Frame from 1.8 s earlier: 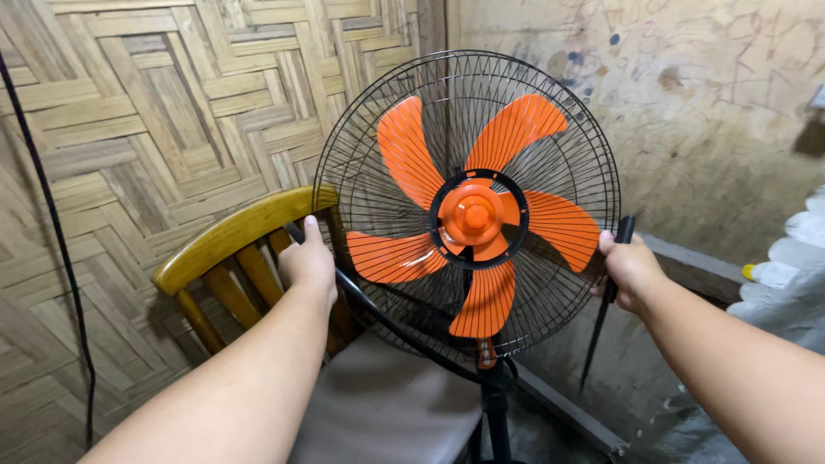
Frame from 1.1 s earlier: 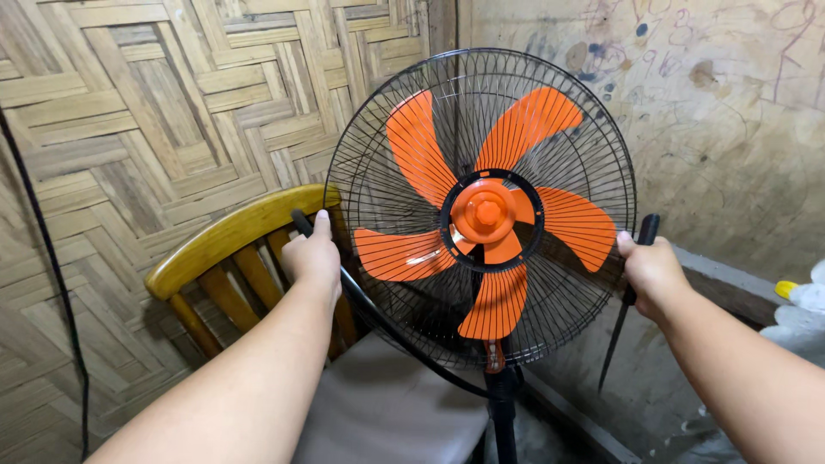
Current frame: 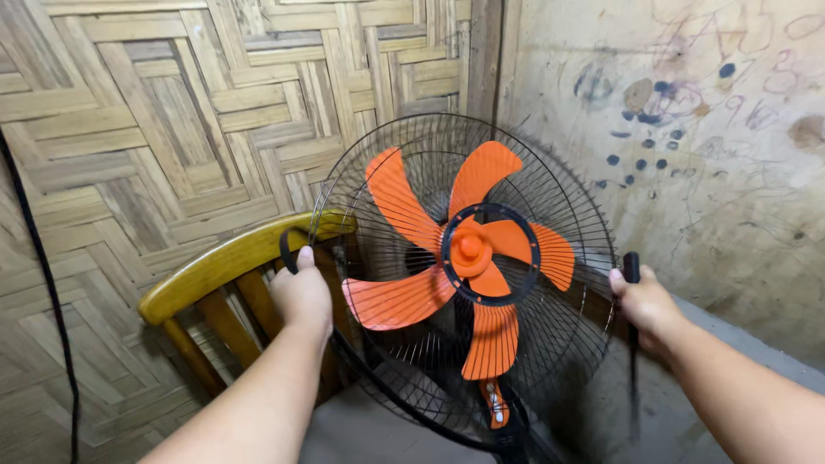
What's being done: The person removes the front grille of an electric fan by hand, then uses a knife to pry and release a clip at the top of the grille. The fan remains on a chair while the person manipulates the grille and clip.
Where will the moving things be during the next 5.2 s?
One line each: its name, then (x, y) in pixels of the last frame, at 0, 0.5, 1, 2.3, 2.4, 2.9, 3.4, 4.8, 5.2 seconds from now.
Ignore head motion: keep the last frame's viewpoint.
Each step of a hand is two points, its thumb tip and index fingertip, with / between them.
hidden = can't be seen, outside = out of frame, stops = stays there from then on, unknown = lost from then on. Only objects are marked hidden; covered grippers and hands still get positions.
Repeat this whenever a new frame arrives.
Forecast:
electric stand fan with orange blades: (469, 258) (435, 262) (433, 261) (428, 291) (426, 293) (404, 298) (437, 309) (362, 344) (398, 346)
black wire front fan grille: (487, 254) (456, 253) (441, 264) (437, 329) (435, 335) (427, 330) (464, 351) (395, 372) (422, 368)
black plastic grille rim ring: (393, 391) (384, 386) (392, 390) (383, 409) (383, 409) (359, 408) (368, 449) (298, 429) (321, 429)
black knife: (633, 338) (572, 312) (542, 311) outside outside outside outside outside (541, 408)
left hand: (305, 249)/(313, 267) (296, 267)/(305, 289) (298, 280)/(303, 306) (270, 303)/(284, 332) (269, 303)/(283, 331) (260, 301)/(264, 329) (249, 319)/(267, 354) (220, 313)/(237, 350) (235, 324)/(252, 359)
right hand: (610, 269)/(617, 271) (558, 260)/(561, 262) (524, 265)/(528, 261) outside outside outside outside (583, 444)/(587, 416) (527, 360)/(525, 344)

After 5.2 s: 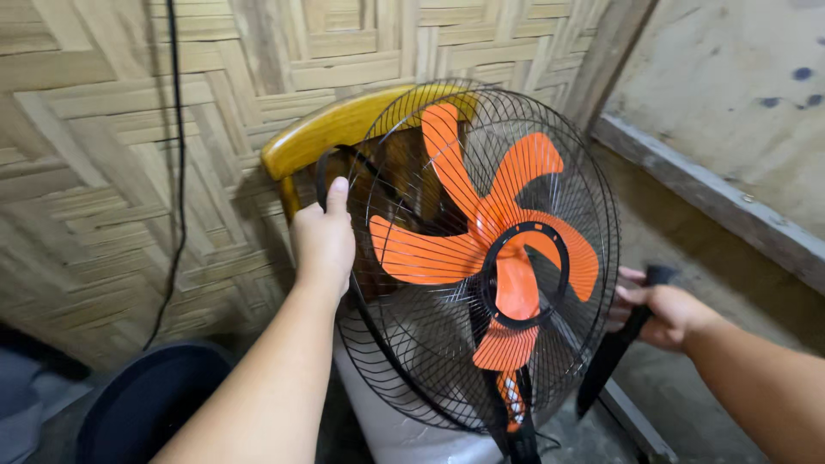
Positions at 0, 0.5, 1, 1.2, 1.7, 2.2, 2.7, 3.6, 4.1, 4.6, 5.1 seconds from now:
electric stand fan with orange blades: (498, 245) (452, 269) (434, 263) stops
black wire front fan grille: (521, 273) (468, 274) (451, 261) (452, 258) (443, 246) (447, 257) (460, 359) (465, 372) (446, 381) (439, 377) (445, 351)
black plastic grille rim ring: (419, 309) (401, 315) (411, 326) (418, 327) (413, 323) (413, 322) (413, 340) (440, 366) (435, 380) (431, 376) (431, 344)
black knife: (621, 338) (569, 343) (569, 318) (573, 315) (561, 276) (564, 263) (569, 296) (603, 284) (583, 333) (520, 346) (513, 343)
left hand: (340, 181)/(351, 223) (311, 189)/(313, 220) (306, 215)/(294, 227) (315, 218)/(302, 230) (312, 216)/(310, 228) (313, 229)/(304, 248) (326, 253)/(306, 258) (333, 307)/(318, 311) (319, 283)/(312, 285) (314, 274)/(307, 278) (316, 255)/(305, 261)
right hand: (623, 290)/(619, 272) (569, 286)/(561, 291) (559, 272)/(550, 280) (566, 267)/(558, 274) (542, 230)/(542, 235) (548, 227)/(553, 229) (567, 273)/(567, 290) (613, 261)/(608, 277) (616, 331)/(598, 335) (555, 335)/(547, 340) (576, 304)/(581, 340)

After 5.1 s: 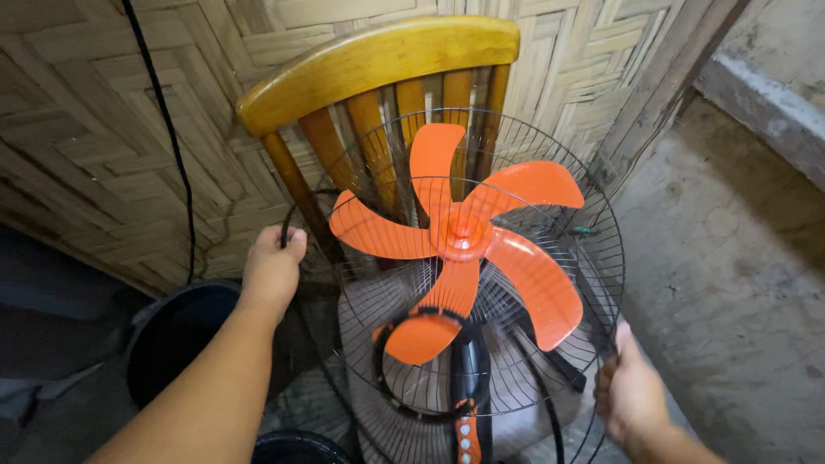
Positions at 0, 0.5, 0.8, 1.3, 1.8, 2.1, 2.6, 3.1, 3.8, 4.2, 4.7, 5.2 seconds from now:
black wire front fan grille: (434, 360) (476, 229) (469, 230) (461, 226) (457, 229) (459, 228) (463, 227) (462, 228) (464, 232) (468, 233) (462, 234) (460, 234)
black plastic grille rim ring: (425, 345) (398, 324) (422, 344) (425, 341) (422, 344) (419, 343) (418, 341) (414, 342) (418, 344) (416, 342) (398, 320) (408, 304)
left hand: (302, 233)/(294, 236) (274, 224)/(270, 223) (301, 257)/(311, 260) (310, 253)/(313, 255) (306, 244)/(306, 251) (310, 245)/(309, 253) (312, 241)/(310, 247) (308, 238)/(308, 240) (312, 238)/(313, 242) (312, 230)/(318, 237) (299, 190)/(307, 191) (301, 157)/(314, 162)
right hand: (621, 325)/(618, 373) (662, 241)/(655, 280) (635, 231)/(626, 260) (598, 216)/(619, 242) (589, 220)/(594, 251) (592, 224)/(600, 256) (597, 232)/(594, 256) (595, 239)/(606, 254) (600, 237)/(616, 249) (592, 239)/(610, 254) (595, 230)/(588, 252) (605, 238)/(569, 258)

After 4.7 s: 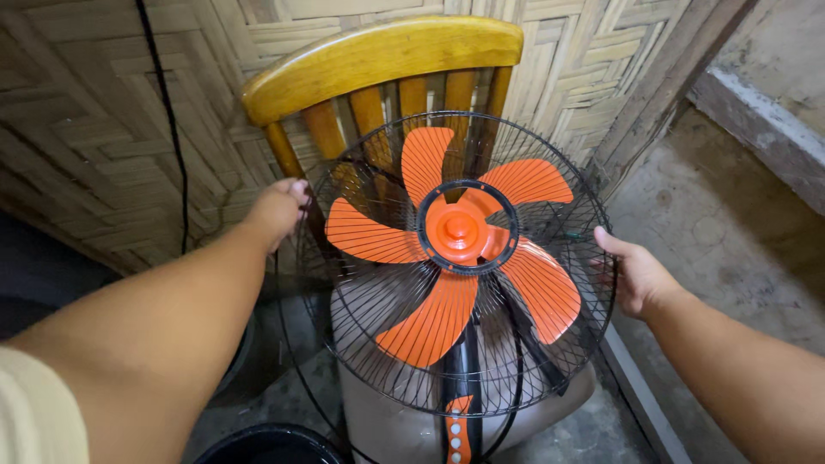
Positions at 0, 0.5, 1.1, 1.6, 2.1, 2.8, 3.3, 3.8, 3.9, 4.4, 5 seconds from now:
black wire front fan grille: (467, 231) (463, 231) (485, 232) (502, 229) (503, 238) (481, 225) (471, 227) (466, 245) (470, 247) (468, 250) (478, 279)
black plastic grille rim ring: (400, 316) (409, 300) (414, 304) (431, 296) (470, 281) (483, 242) (475, 234) (472, 239) stops
left hand: (303, 183)/(309, 185) (306, 150)/(318, 156) (316, 151)/(330, 159) (326, 157)/(345, 169) (343, 165)/(344, 171) (345, 147)/(342, 141) (328, 156)/(325, 150) (326, 168)/(325, 168) (323, 167)/(322, 167) (317, 178)/(316, 180) (306, 217)/(308, 219)
right hand: (597, 229)/(590, 251) (606, 237)/(569, 257) (600, 258)/(580, 279) (599, 258)/(566, 280) (642, 206)/(603, 233) (629, 169)/(629, 181) (606, 163)/(597, 169) (599, 175)/(589, 184) (600, 173)/(588, 182) (601, 170)/(593, 180) (592, 170)/(597, 184)

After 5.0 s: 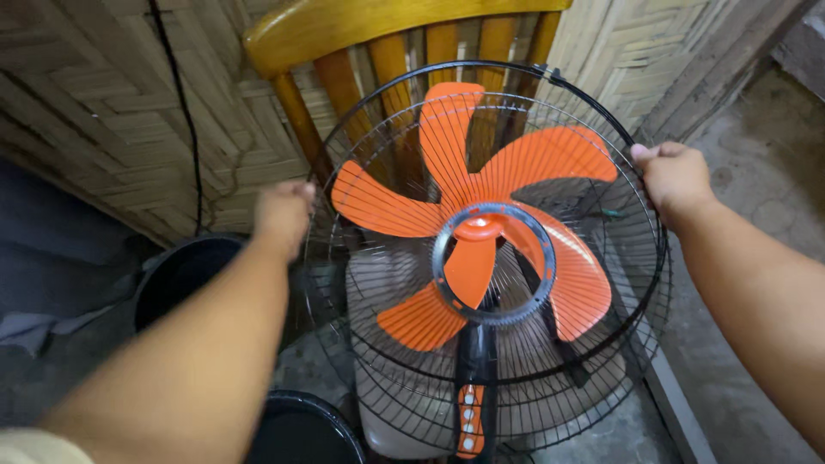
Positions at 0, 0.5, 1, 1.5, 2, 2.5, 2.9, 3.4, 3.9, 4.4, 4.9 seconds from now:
black wire front fan grille: (494, 264) (499, 274) (501, 283) (502, 279) (505, 282) (505, 281) (499, 278) (489, 279) (487, 283) (483, 257) (495, 227)
black plastic grille rim ring: (487, 223) (481, 219) (481, 230) (484, 228) (486, 232) (486, 237) (484, 237) (470, 236) (467, 233) (484, 235) (494, 234)
left hand: (312, 187)/(314, 190) (292, 235)/(299, 244) (302, 250)/(313, 255) (305, 239)/(317, 251) (309, 248)/(301, 246) (305, 241)/(319, 244) (310, 224)/(316, 253) (305, 220)/(313, 248) (309, 212)/(315, 237) (310, 186)/(316, 205) (334, 154)/(321, 171)
right hand: (634, 149)/(638, 166) (633, 151)/(637, 167) (638, 152)/(641, 167) (638, 153)/(641, 166) (637, 158)/(645, 168) (641, 162)/(649, 168) (648, 164)/(643, 170) (644, 272)/(634, 272) (672, 276)/(627, 288) (667, 264)/(636, 277) (680, 248)/(670, 275)

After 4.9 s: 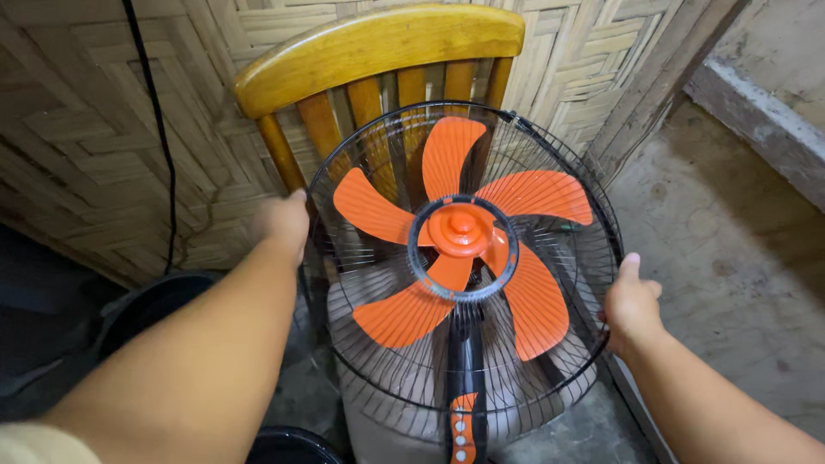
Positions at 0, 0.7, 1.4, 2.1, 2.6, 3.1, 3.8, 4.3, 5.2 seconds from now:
black wire front fan grille: (463, 250) (462, 235) (464, 232) stops
black plastic grille rim ring: (463, 256) (456, 256) (454, 255) (436, 257) (438, 255) (437, 251) (439, 255) (461, 254) (468, 254)
left hand: (303, 192)/(291, 210) (302, 198)/(303, 201) (301, 207)/(305, 210) (298, 207)/(303, 211) (293, 207)/(297, 209) (295, 204)/(295, 205) (297, 207)/(302, 214) (297, 206)/(301, 210) (294, 215)/(297, 216)
right hand: (632, 255)/(628, 281) (629, 235)/(641, 269) (607, 219)/(626, 251) (622, 229)/(609, 253) (629, 271)/(608, 275) (638, 269)/(621, 276) (642, 302)/(631, 302) (651, 288)/(601, 298) (632, 283)/(625, 290)

